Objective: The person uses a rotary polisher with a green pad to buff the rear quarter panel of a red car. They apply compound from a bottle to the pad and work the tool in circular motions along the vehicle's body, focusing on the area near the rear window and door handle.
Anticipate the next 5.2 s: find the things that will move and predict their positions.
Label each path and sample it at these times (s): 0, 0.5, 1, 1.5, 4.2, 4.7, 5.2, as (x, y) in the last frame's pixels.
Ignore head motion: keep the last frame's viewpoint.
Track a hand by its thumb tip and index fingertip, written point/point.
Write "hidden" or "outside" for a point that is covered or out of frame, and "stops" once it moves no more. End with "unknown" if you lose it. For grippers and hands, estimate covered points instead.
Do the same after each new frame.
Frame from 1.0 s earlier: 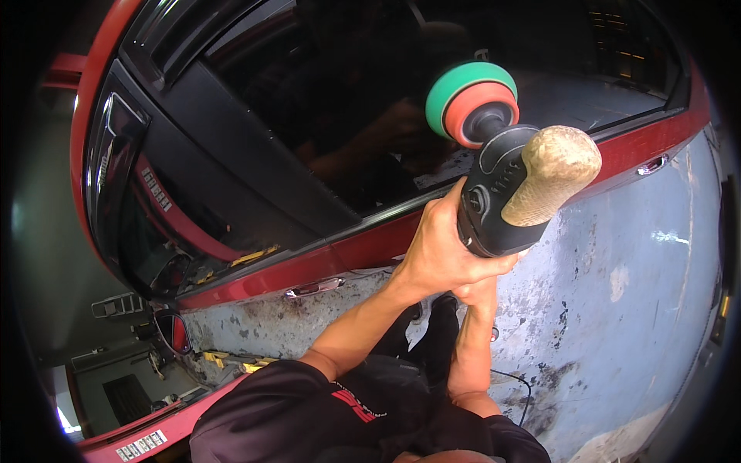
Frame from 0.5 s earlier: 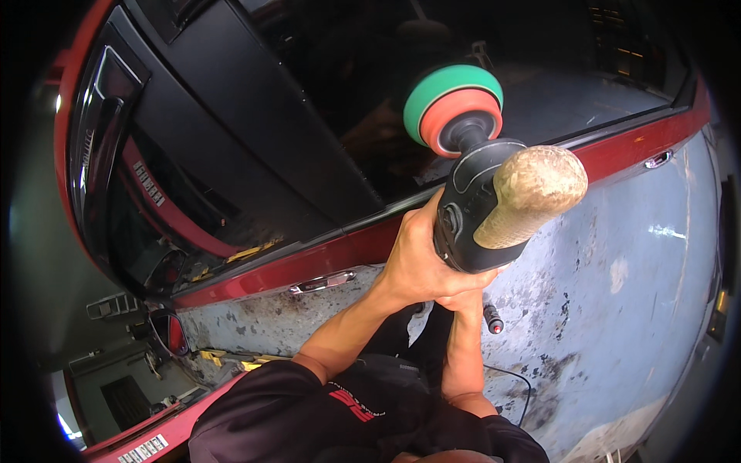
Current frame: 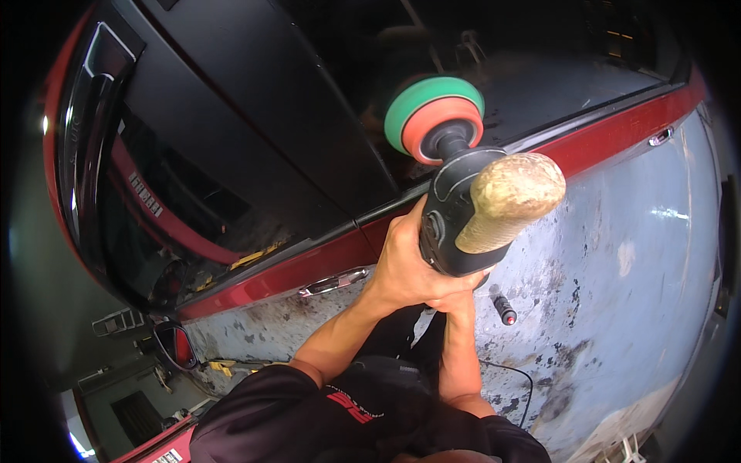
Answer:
rotary polisher with green pad: (465, 194) (456, 197) (441, 204) (455, 193) (461, 209) (457, 209) (462, 187)
left hand: (480, 270)/(466, 195) (473, 270)/(461, 201) (467, 273)/(455, 208) (485, 263)/(474, 205) (479, 271)/(466, 208) (475, 272)/(462, 209) (483, 265)/(471, 197)
right hand: (423, 255)/(430, 227) (405, 270)/(411, 241) (400, 276)/(412, 240) (414, 269)/(423, 237) unknown

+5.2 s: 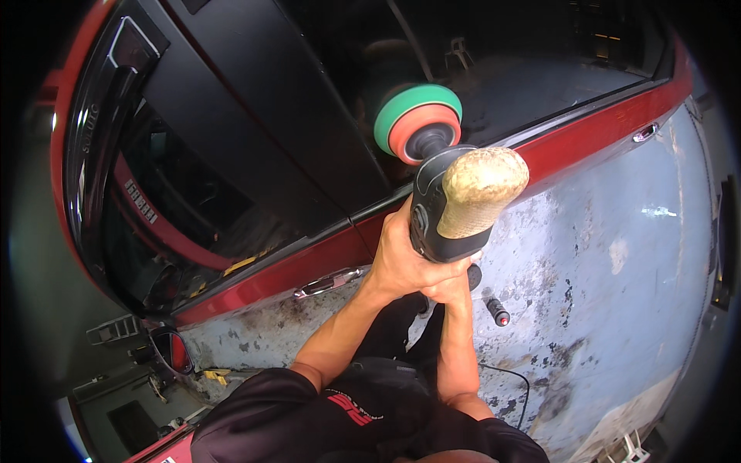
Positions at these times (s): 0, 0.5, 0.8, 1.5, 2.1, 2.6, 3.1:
rotary polisher with green pad: (446, 185) (449, 161) (452, 143) (442, 105) (460, 86) (432, 90) (460, 89)
left hand: (469, 257)/(455, 194) (477, 243)/(461, 184) (486, 233)/(465, 171) (495, 207)/(464, 148) (519, 179)/(483, 131) (500, 175)/(476, 145) (537, 167)/(516, 136)

